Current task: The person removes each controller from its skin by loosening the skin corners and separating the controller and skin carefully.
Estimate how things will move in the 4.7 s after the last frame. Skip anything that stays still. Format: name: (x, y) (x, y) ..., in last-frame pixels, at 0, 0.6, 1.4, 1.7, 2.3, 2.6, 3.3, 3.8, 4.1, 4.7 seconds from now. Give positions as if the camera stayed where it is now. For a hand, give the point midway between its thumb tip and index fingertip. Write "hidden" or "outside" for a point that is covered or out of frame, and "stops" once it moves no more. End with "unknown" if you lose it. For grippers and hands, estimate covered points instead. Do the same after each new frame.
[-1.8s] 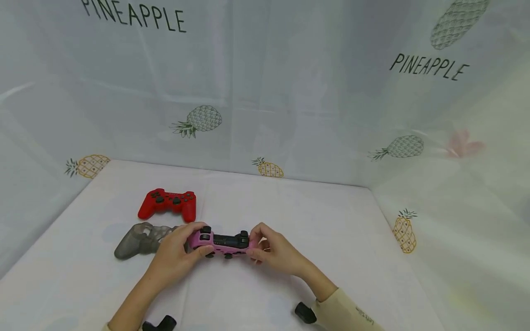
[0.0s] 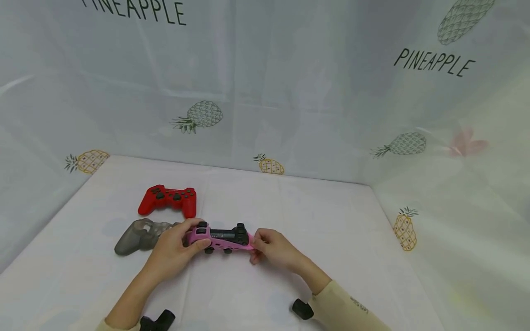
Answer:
black game controller: (222, 235) (220, 229) (246, 239) (257, 243) (261, 255) (257, 260) (253, 269) (252, 269) (253, 268) (260, 259)
pink silicone controller skin: (219, 245) (220, 240) (244, 248) (254, 252) (259, 264) (257, 269) (253, 278) (252, 278) (253, 277) (260, 270)
left hand: (206, 235) (205, 232) (235, 239) (244, 245) (246, 248) (244, 255) (232, 270) (231, 269) (229, 269) (236, 259)
right hand: (253, 250) (245, 236) (254, 246) (264, 251) (270, 261) (267, 267) (263, 274) (263, 274) (263, 273) (270, 265)

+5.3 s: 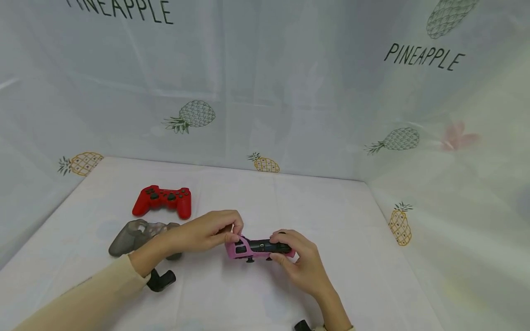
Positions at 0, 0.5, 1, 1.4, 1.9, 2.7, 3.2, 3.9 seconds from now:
left hand: (237, 242) (235, 244) (233, 245) (233, 246) (236, 246) (239, 243) (248, 234) (247, 241)

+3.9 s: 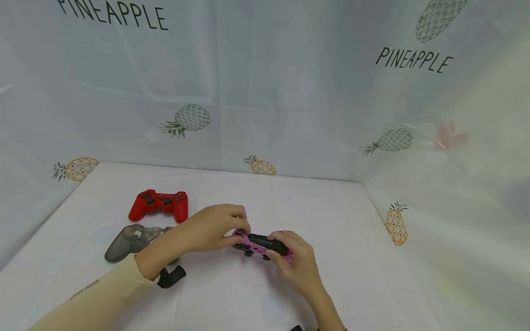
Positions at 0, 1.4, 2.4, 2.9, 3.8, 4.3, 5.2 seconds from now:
left hand: (244, 244) (238, 250) (238, 247) (232, 245) (234, 242) (234, 233) (235, 236)

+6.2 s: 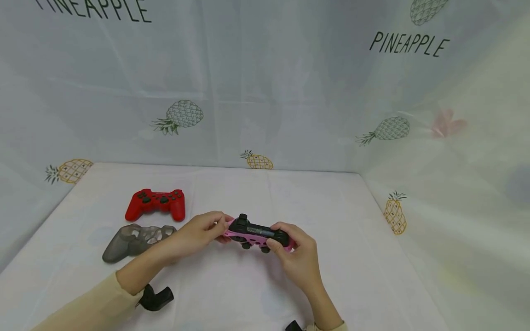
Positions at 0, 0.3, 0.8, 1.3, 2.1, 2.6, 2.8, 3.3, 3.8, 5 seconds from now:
black game controller: (259, 232) (260, 231) (261, 231) (260, 232) (253, 227) (248, 224) (248, 223) (245, 222) (242, 224) (238, 221)
pink silicone controller skin: (256, 240) (257, 239) (257, 241) (257, 243) (252, 238) (247, 234) (248, 234) (244, 232) (241, 234) (239, 231)
left hand: (227, 233) (225, 232) (224, 234) (229, 233) (227, 235) (222, 234) (221, 234) (218, 234) (216, 235) (213, 233)
right hand: (269, 239) (272, 237) (273, 237) (271, 236) (270, 236) (263, 236) (263, 236) (259, 235) (256, 239) (252, 230)

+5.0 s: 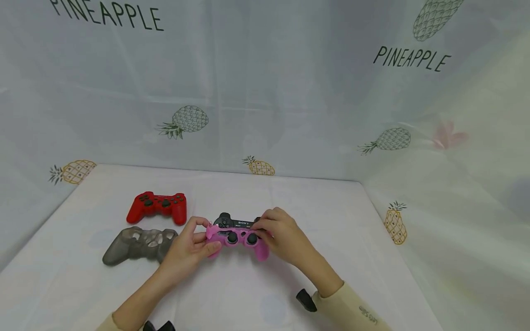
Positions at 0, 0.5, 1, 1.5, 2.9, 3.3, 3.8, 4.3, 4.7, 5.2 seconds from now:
black game controller: (240, 226) (238, 227) (236, 228) (235, 227) (226, 221) stops
pink silicone controller skin: (241, 236) (239, 238) (236, 239) (235, 238) (222, 233) (220, 233) (220, 233) stops
left hand: (215, 238) (215, 238) (212, 239) (212, 239) (199, 228) stops
right hand: (255, 235) (253, 236) (250, 239) (250, 237) (243, 247) (238, 248) (235, 248) (238, 244) (241, 239) (241, 234)

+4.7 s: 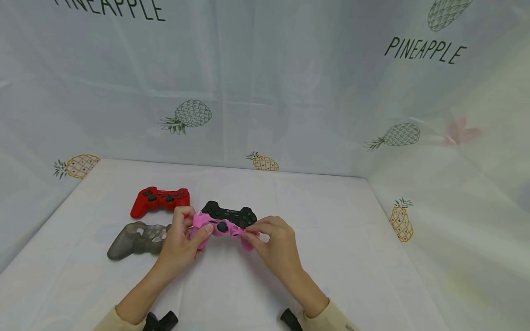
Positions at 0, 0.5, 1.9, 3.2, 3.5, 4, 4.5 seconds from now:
pink silicone controller skin: (226, 229) (227, 228) (221, 231) (210, 230) (209, 230) (206, 230) (204, 229)
right hand: (245, 236) (245, 231) (233, 232) (232, 235) (230, 238) (225, 242) (221, 245)

